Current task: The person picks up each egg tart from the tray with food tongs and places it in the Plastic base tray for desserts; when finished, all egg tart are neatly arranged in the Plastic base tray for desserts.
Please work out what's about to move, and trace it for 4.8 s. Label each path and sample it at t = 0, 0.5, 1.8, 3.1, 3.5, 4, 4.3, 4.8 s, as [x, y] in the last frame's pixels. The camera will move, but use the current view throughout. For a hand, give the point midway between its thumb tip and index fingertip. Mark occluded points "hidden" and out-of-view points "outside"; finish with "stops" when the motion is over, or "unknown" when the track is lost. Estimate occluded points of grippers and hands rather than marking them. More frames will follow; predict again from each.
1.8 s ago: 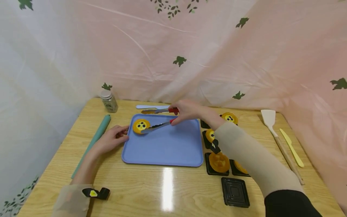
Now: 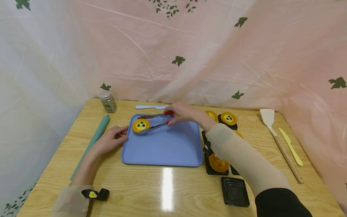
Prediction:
metal food tongs with red handles: [164, 119] [178, 115] [282, 169] [276, 184] stops
egg tart with three blueberries: [141, 125] [152, 122] [242, 170] [238, 190] stops
right hand: [166, 120] [182, 117] [282, 169] [274, 185] stops

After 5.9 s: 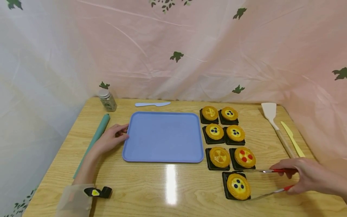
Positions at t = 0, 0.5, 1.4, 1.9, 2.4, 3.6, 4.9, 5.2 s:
metal food tongs with red handles: [278, 180] [280, 156] [266, 143] [264, 145] stops
left hand: [130, 130] [129, 130] [129, 130] [129, 130] [129, 130] [120, 120] [117, 115] [115, 114]
right hand: [277, 181] [280, 157] [265, 145] [264, 148] [265, 147] [275, 121] [279, 117] [280, 119]

